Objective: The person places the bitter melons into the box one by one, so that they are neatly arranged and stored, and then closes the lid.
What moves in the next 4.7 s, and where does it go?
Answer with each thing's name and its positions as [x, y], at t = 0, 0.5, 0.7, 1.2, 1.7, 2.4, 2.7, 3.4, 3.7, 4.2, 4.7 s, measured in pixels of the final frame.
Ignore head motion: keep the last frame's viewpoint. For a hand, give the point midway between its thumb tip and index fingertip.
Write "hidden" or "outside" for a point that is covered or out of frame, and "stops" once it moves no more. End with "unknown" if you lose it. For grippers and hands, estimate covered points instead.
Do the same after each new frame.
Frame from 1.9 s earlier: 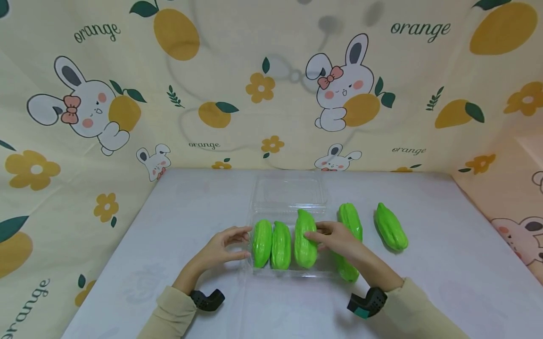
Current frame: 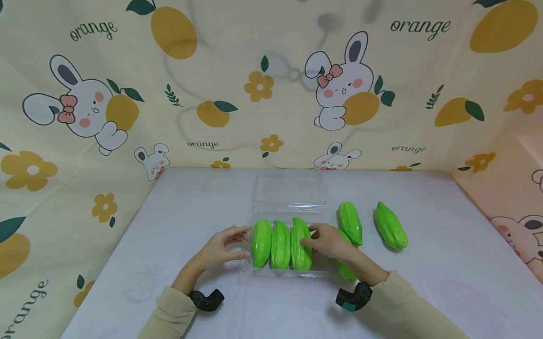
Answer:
right hand: [309, 237] [310, 238] [312, 236] [320, 231] [332, 230] [347, 235] [352, 240] [360, 249] [360, 254] stops

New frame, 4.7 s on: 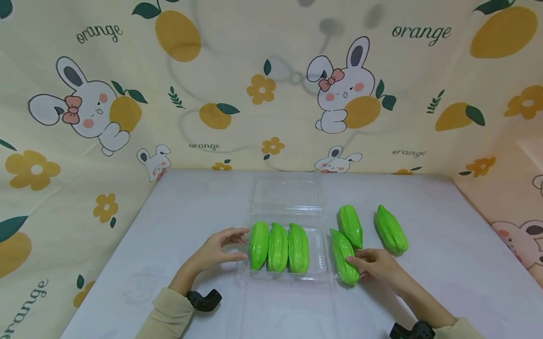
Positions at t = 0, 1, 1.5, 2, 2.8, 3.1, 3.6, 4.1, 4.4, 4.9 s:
green bitter melon: [344, 258] [347, 259] [351, 257] [355, 251] [349, 243] [345, 241] [339, 236] [335, 233] [331, 233] [327, 237]
right hand: [357, 258] [354, 259] [360, 258] [362, 254] [359, 244] [355, 242] [348, 238] [343, 227] [337, 225] [332, 229]

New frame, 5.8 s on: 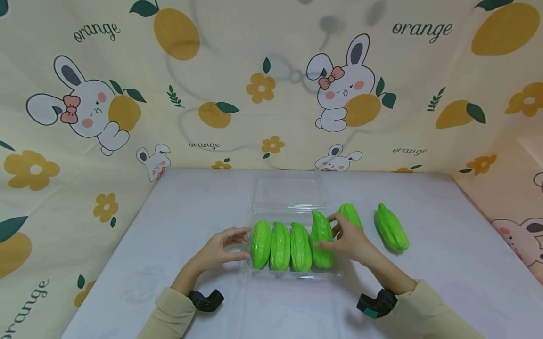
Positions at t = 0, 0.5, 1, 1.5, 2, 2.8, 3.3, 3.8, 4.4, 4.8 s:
right hand: [326, 235] [326, 237] [327, 237] [326, 238] [337, 229] [360, 217] [363, 212] [361, 212] [357, 217] [357, 218]

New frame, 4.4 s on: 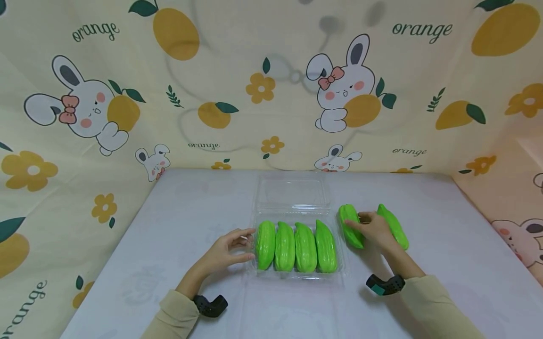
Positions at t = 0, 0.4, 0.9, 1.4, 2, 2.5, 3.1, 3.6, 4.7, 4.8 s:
green bitter melon: [351, 226] [351, 226] [353, 224] [353, 222] [353, 218] [346, 220] [338, 224] [332, 229] [310, 235] [308, 236]
right hand: [357, 218] [357, 219] [359, 216] [360, 214] [358, 210] [352, 211] [343, 215] [338, 219] [317, 224] [315, 224]

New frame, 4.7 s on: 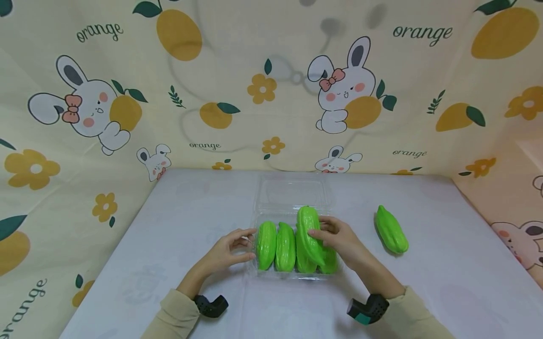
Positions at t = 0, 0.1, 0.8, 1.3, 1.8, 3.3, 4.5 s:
green bitter melon: [311, 234] [309, 235] [293, 239] [285, 241] [279, 242] [276, 237] [277, 237]
right hand: [317, 224] [316, 225] [301, 226] [293, 228] [286, 225] [285, 223] [307, 228]

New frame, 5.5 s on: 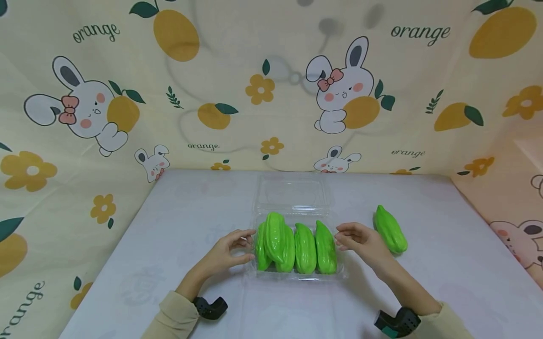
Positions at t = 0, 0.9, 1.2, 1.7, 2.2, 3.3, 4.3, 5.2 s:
right hand: [341, 232] [375, 226] [387, 223] [400, 220] [412, 218] [408, 220] [399, 226] [394, 225]

